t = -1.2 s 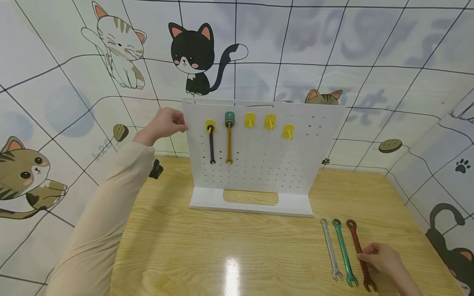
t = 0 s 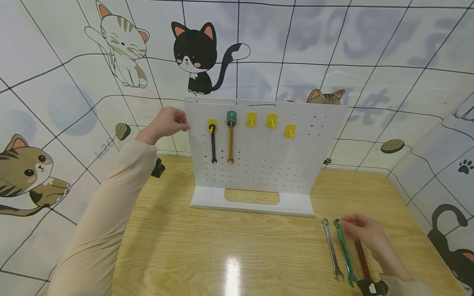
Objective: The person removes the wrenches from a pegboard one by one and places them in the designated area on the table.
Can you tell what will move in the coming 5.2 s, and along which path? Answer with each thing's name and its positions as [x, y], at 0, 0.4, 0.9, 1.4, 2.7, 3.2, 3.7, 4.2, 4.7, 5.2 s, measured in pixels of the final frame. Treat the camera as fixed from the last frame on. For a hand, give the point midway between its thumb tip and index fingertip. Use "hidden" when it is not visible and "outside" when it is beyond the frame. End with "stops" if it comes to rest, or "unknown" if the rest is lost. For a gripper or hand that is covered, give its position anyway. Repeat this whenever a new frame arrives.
gold wrench: [231, 143] [231, 143] [231, 143] [231, 143] [231, 143] [231, 143] [231, 143] [228, 144] [229, 147] [230, 154]
right hand: [345, 222] [333, 212] [318, 203] [301, 193] [258, 170] [243, 154] [236, 141] [232, 142] [229, 151] [230, 156]

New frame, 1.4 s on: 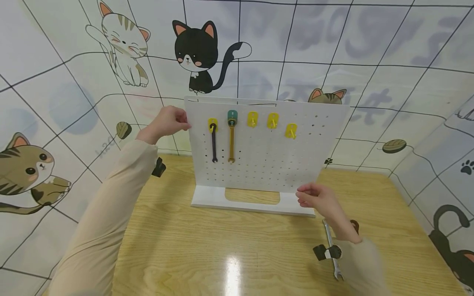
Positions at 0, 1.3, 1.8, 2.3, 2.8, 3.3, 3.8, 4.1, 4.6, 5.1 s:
gold wrench: [232, 142] [232, 142] [232, 142] [232, 142] [229, 143] [230, 147] [230, 153] [229, 153] [231, 152] [235, 164]
right hand: [302, 192] [259, 169] [244, 153] [237, 141] [233, 141] [230, 150] [231, 156] [229, 156] [231, 152] [236, 165]

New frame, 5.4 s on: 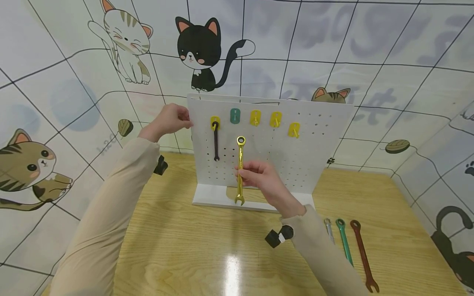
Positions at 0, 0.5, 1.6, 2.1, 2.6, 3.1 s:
gold wrench: [241, 170] [244, 180] [269, 195] [285, 204] [301, 215] [322, 225]
right hand: [241, 172] [245, 182] [270, 199] [285, 206] [301, 217] [321, 225]

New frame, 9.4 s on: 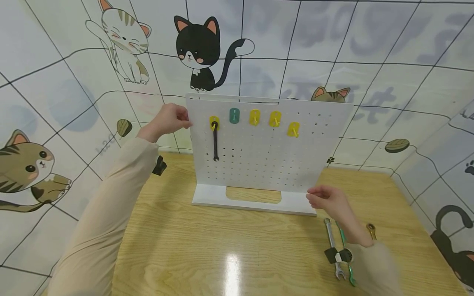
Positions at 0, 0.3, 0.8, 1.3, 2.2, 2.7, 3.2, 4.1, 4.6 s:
right hand: [311, 194] [300, 190] [280, 180] [258, 170] [223, 147] [218, 138] [217, 136] stops

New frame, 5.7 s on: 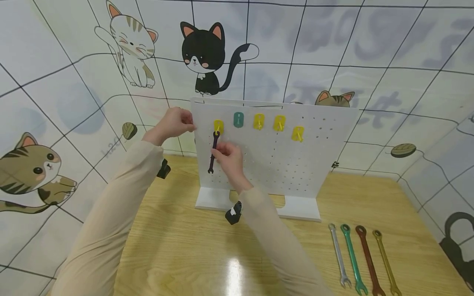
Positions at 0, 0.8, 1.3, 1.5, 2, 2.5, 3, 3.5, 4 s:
purple wrench: [214, 152] [217, 158] [216, 155] [217, 154] [223, 163] [232, 176] [245, 189] [263, 202] [280, 214]
right hand: [216, 149] [217, 159] [216, 155] [217, 154] [223, 163] [233, 177] [245, 191] [264, 203] [280, 214]

